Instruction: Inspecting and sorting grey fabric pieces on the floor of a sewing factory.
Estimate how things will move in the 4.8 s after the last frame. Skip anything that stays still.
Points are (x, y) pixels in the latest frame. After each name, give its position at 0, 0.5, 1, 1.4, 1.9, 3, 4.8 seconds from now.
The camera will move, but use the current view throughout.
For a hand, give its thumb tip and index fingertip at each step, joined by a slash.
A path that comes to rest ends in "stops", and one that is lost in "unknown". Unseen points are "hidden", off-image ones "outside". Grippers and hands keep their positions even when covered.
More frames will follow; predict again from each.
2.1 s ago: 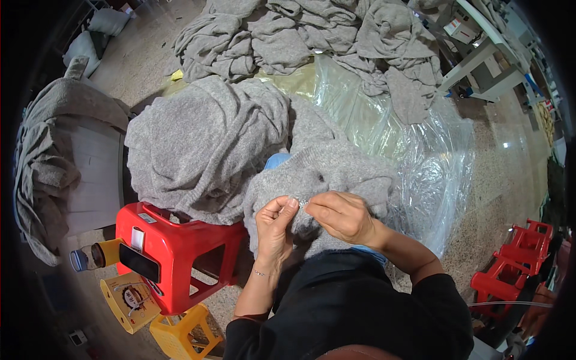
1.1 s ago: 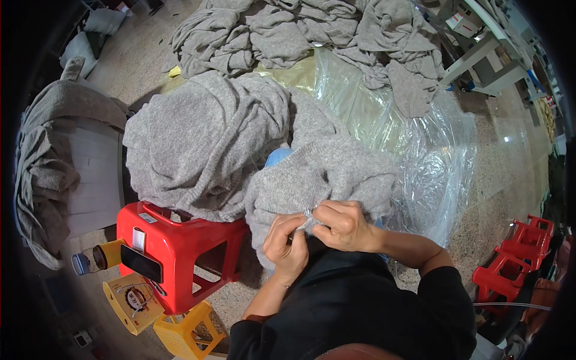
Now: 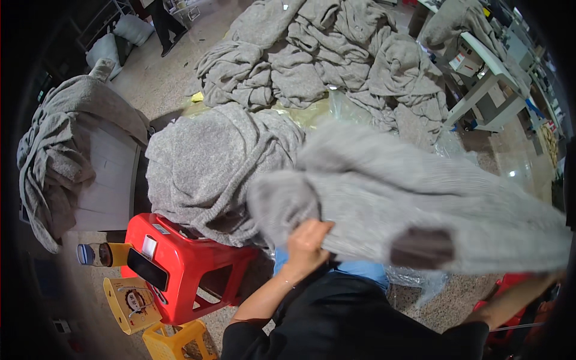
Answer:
grey knit sweater: (396, 205) (454, 184) (323, 76) (241, 40) (241, 40) hidden hidden
grey knit sweater: (207, 162) (207, 162) (207, 162) (207, 162) (218, 148) (267, 152) (315, 218)
left hand: (324, 241)/(329, 226) (312, 245)/(309, 234) (259, 233)/(253, 226) (219, 226)/(194, 217) (219, 236)/(220, 226) unknown

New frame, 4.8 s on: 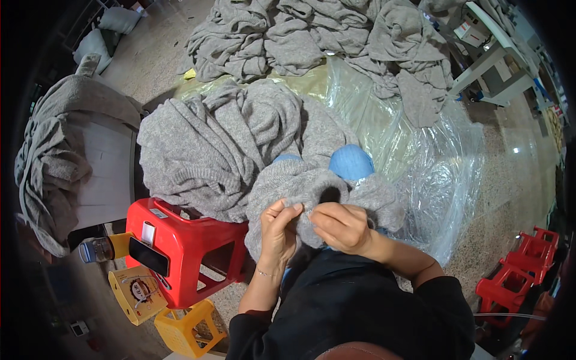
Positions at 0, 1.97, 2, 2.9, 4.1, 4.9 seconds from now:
grey knit sweater: (311, 193) (309, 195) (308, 195) (307, 195) (308, 194) (307, 205)
left hand: (295, 206)/(295, 199) (306, 217)/(302, 207) (306, 217)/(302, 207) (299, 206)/(304, 205) (308, 220)/(312, 205) (316, 216)/(316, 210)
right hand: (317, 220)/(315, 215) (319, 222)/(324, 217) (319, 221)/(323, 216) (323, 219)/(317, 211) (324, 212)/(323, 203) (316, 207)/(316, 201)

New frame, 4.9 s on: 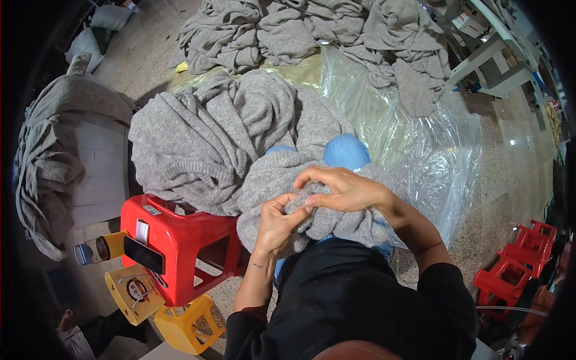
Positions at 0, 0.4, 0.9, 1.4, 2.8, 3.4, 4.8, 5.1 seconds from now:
grey knit sweater: (301, 198) (304, 198) (303, 196) (308, 195) (311, 186) (305, 189) stops
left hand: (312, 208)/(311, 202) (313, 212)/(312, 207) (309, 202)/(306, 195) (277, 190)/(277, 184) (305, 194)/(305, 191) (305, 206)/(305, 201) (310, 199)/(307, 193) (309, 196)/(302, 193)
right hand: (311, 200)/(311, 193) (311, 198)/(317, 197) (310, 192)/(315, 191) (323, 198)/(326, 189) (331, 213)/(324, 206) (328, 214)/(321, 206) (311, 185)/(318, 186) (309, 189)/(317, 190)

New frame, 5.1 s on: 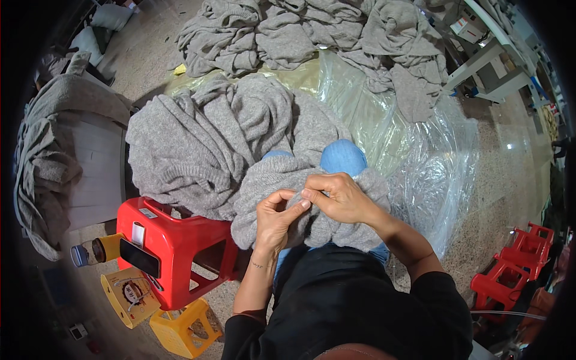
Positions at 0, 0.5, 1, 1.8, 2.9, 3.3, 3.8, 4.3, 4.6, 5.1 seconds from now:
grey knit sweater: (301, 196) (304, 191) (319, 196) (308, 190) (307, 194) (305, 196) (302, 196) (308, 197) (315, 196) (306, 189)
left hand: (305, 202)/(299, 198) (296, 204)/(298, 193) (251, 197)/(256, 203) (302, 201)/(303, 199) (300, 214)/(301, 206) (303, 205)/(303, 200) (302, 201)/(301, 195) (262, 201)/(264, 192) (258, 198)/(267, 192) (303, 197)/(308, 197)
right hand: (306, 194)/(314, 196) (312, 211)/(314, 205) (359, 201)/(363, 189) (325, 210)/(321, 205) (346, 180)/(344, 172) (313, 204)/(318, 194) (306, 195)/(310, 194) (353, 188)/(351, 178) (372, 187)/(369, 176) (324, 211)/(316, 204)

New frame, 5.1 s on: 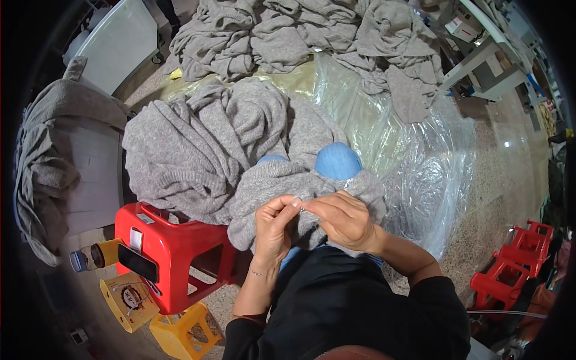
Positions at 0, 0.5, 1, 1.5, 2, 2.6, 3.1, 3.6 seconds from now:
left hand: (297, 201)/(301, 201) (302, 212)/(299, 206) (293, 216)/(291, 212) (291, 216)/(291, 215) (292, 223)/(289, 210) (287, 223)/(290, 220) (297, 217)/(293, 206) (293, 207)/(292, 194)
right hand: (318, 215)/(309, 208) (318, 213)/(309, 205) (312, 221)/(311, 213) (310, 224)/(312, 218) (310, 217)/(307, 212) (304, 223)/(305, 215) (310, 211)/(305, 205) (314, 220)/(294, 186)

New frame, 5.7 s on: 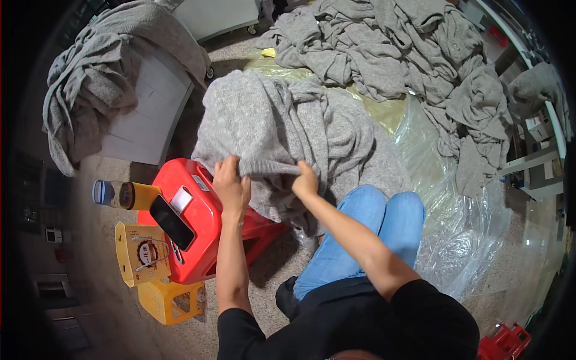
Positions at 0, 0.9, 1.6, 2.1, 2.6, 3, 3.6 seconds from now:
grey knit sweater: (252, 130) outside hidden hidden outside (403, 278) (410, 272)
left hand: (240, 178)/(238, 162) (136, 328)/(102, 307) (59, 269)/(35, 211) (110, 138)/(158, 114) (402, 231)/(401, 219) (342, 236)/(343, 225) (359, 221)/(359, 213)
right hand: (296, 178)/(296, 163) (418, 156)/(414, 148) (462, 264)/(462, 254) (506, 271)/(505, 267) unknown

